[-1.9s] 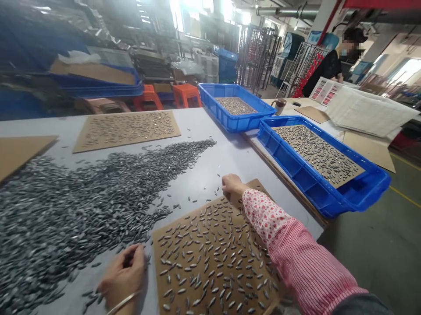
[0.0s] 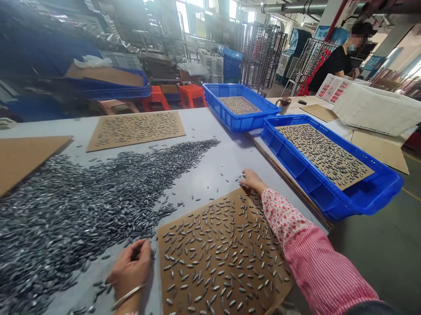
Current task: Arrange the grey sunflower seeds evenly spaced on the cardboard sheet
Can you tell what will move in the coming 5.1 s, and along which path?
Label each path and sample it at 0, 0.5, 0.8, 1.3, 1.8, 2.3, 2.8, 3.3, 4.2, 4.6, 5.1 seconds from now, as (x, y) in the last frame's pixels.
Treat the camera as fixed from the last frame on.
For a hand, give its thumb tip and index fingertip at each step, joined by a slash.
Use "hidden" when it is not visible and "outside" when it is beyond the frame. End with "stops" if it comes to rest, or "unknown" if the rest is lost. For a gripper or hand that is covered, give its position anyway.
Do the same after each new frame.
grey sunflower seed: hidden (225, 184) (238, 184) (239, 186) hidden hidden hidden hidden hidden hidden hidden
right hand: (241, 181)/(241, 175) (229, 186)/(226, 185) (241, 183)/(238, 183) (240, 186)/(241, 183) (238, 188)/(236, 186) (242, 200)/(240, 201) (244, 206)/(244, 207) (239, 206)/(241, 207) (243, 212)/(243, 212) (245, 217)/(246, 218) (240, 217)/(242, 216)

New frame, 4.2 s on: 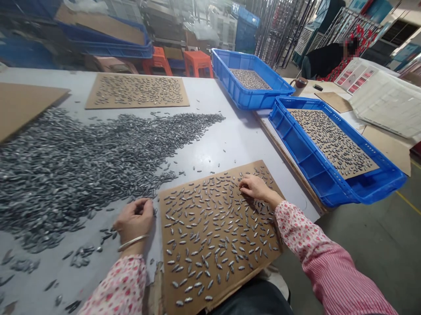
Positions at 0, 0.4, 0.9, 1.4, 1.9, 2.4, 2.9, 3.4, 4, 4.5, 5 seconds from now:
right hand: (241, 188)/(241, 189) (242, 194)/(243, 194) (238, 193)/(240, 193) (232, 193)/(233, 193) (238, 183)/(240, 184) (238, 187)/(239, 189) (240, 176)/(240, 178) (241, 184)/(243, 186) (241, 189)/(243, 189) (242, 190)/(244, 189) (246, 187)/(246, 187)

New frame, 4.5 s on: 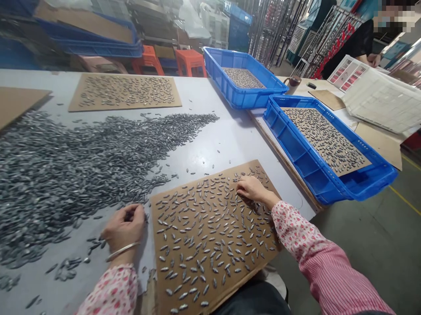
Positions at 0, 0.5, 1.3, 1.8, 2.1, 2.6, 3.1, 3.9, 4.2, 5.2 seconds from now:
right hand: (237, 190)/(239, 190) (241, 187)/(242, 188) (241, 190)/(242, 190) (243, 190)/(244, 190) (243, 190)/(243, 191) (247, 190)/(248, 190) (245, 182)/(247, 183) (246, 180)/(247, 180) (247, 187)/(247, 186) (238, 184)/(238, 185)

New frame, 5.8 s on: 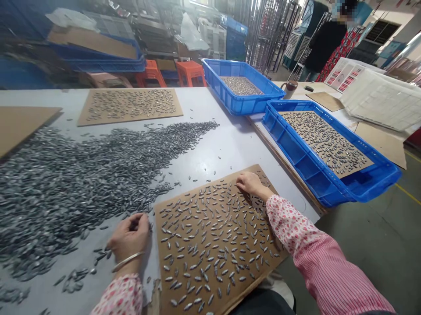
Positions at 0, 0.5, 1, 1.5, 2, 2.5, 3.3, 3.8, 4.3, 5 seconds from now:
right hand: (238, 184)/(238, 185) (239, 176)/(240, 177) (232, 180)/(232, 181) (234, 177)/(234, 179) (225, 178)/(225, 179) (230, 167)/(232, 168) (238, 181)/(239, 182) (237, 178)/(236, 178) (237, 174)/(236, 175) (238, 186)/(240, 186)

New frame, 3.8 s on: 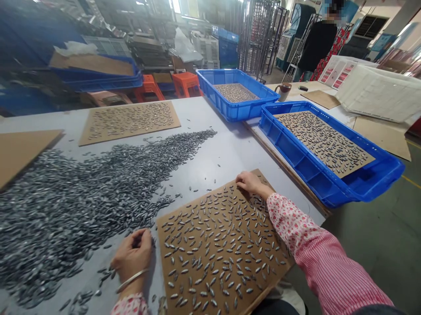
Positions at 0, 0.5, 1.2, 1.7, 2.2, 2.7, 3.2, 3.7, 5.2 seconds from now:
right hand: (238, 184)/(237, 184) (237, 180)/(237, 182) (239, 192)/(241, 192) (243, 186)/(243, 187) (240, 190)/(241, 190) (233, 186)/(235, 188) (245, 185)/(245, 185) (245, 196)/(245, 196) unknown

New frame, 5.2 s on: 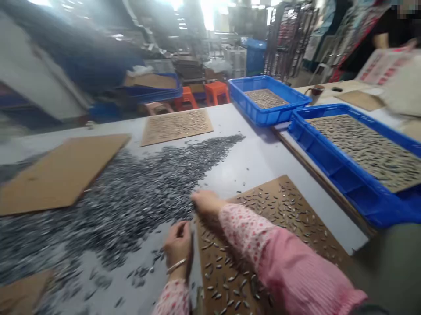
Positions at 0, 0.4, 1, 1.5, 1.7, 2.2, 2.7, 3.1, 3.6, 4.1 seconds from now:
small handful of grey sunflower seeds: hidden (234, 183) (275, 180) (247, 176) (235, 176) stops

